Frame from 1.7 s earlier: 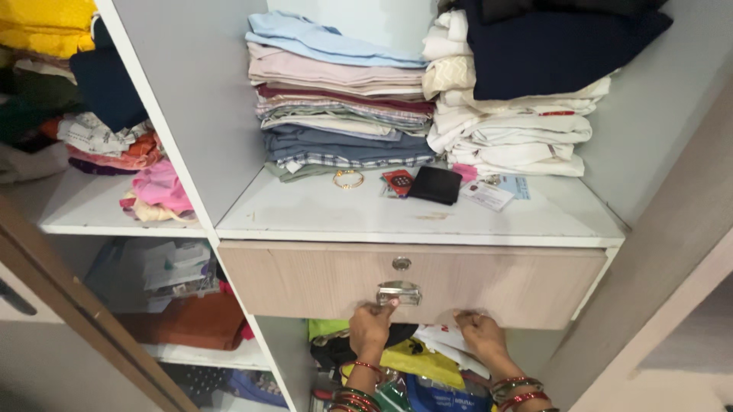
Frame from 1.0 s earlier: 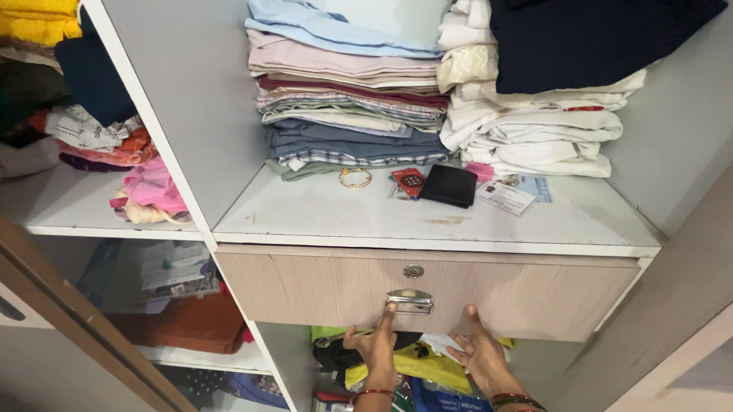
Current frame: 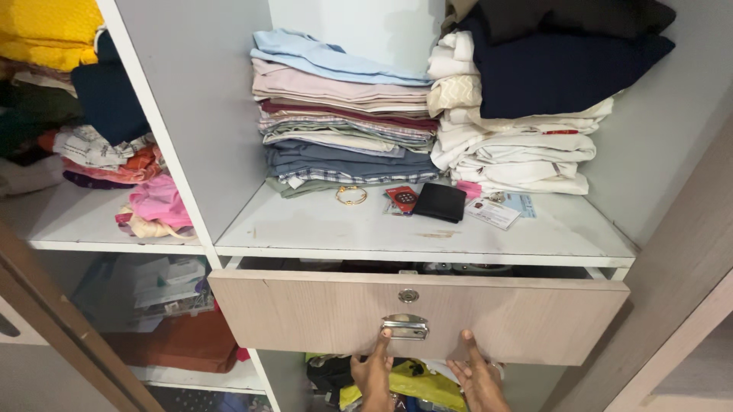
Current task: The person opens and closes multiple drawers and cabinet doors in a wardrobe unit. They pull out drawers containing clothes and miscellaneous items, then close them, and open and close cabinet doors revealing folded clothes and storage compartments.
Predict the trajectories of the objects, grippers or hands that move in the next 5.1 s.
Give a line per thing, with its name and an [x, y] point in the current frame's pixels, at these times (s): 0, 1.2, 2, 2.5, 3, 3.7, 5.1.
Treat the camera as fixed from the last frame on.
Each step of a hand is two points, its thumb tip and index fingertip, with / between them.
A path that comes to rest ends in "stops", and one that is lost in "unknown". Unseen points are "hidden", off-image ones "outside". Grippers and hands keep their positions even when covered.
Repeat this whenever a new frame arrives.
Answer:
light wood drawer with metal handle: [417, 316] [414, 312] [396, 313] [388, 307] [389, 313] [416, 303] [428, 310]
left hand: [389, 332]/[361, 351] [294, 318]/[245, 328] [265, 291]/[232, 274] [271, 283]/[260, 270] [273, 288]/[247, 274] [335, 283]/[328, 229] [339, 290]/[333, 235]
right hand: [465, 339]/[476, 350] [442, 332]/[456, 348] [329, 291]/[349, 234] [327, 286]/[354, 231] [330, 287]/[353, 235] [458, 326]/[472, 347] [464, 336]/[445, 344]

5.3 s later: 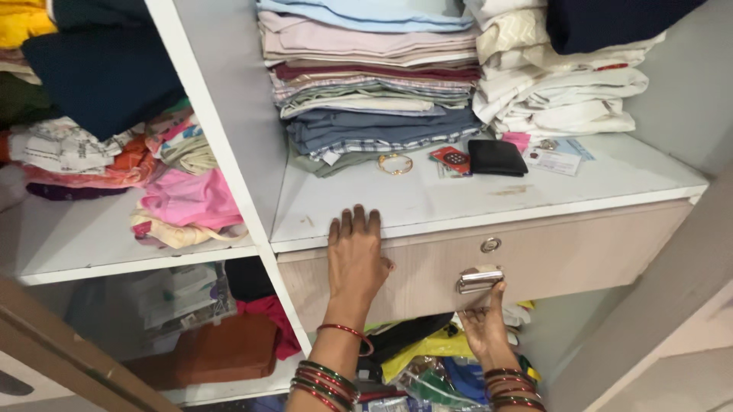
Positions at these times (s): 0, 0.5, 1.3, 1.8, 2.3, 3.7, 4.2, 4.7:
light wood drawer with metal handle: [483, 268] [481, 268] [481, 276] [481, 276] [481, 276] [473, 258] [469, 254] [468, 263]
left hand: [389, 265]/[372, 210] [385, 266]/[369, 213] [211, 300]/[194, 268] [174, 322]/[155, 293] [266, 296]/[252, 269] [389, 244]/[374, 208] [386, 239]/[374, 203] [388, 245]/[373, 208]
right hand: [504, 285]/[480, 297] [490, 288]/[486, 300] [369, 281]/[379, 250] [336, 280]/[355, 206] [337, 280]/[347, 215] [485, 226]/[498, 203] [479, 219]/[491, 191] [476, 226]/[484, 186]

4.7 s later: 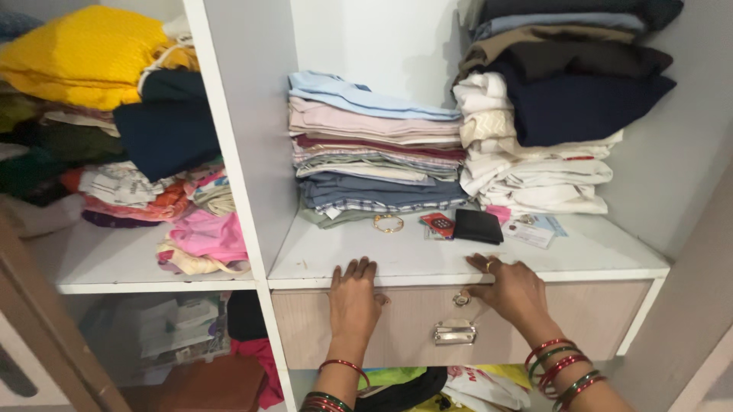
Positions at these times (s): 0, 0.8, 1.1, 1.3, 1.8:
left hand: [383, 301]/[373, 266] [316, 301]/[310, 273] [202, 336]/[170, 310] [136, 363]/[75, 329] [41, 375]/outside
right hand: [466, 293]/[475, 257] [425, 284]/[434, 282] [328, 293]/[334, 289] [227, 324]/[238, 317] [30, 356]/[48, 350]

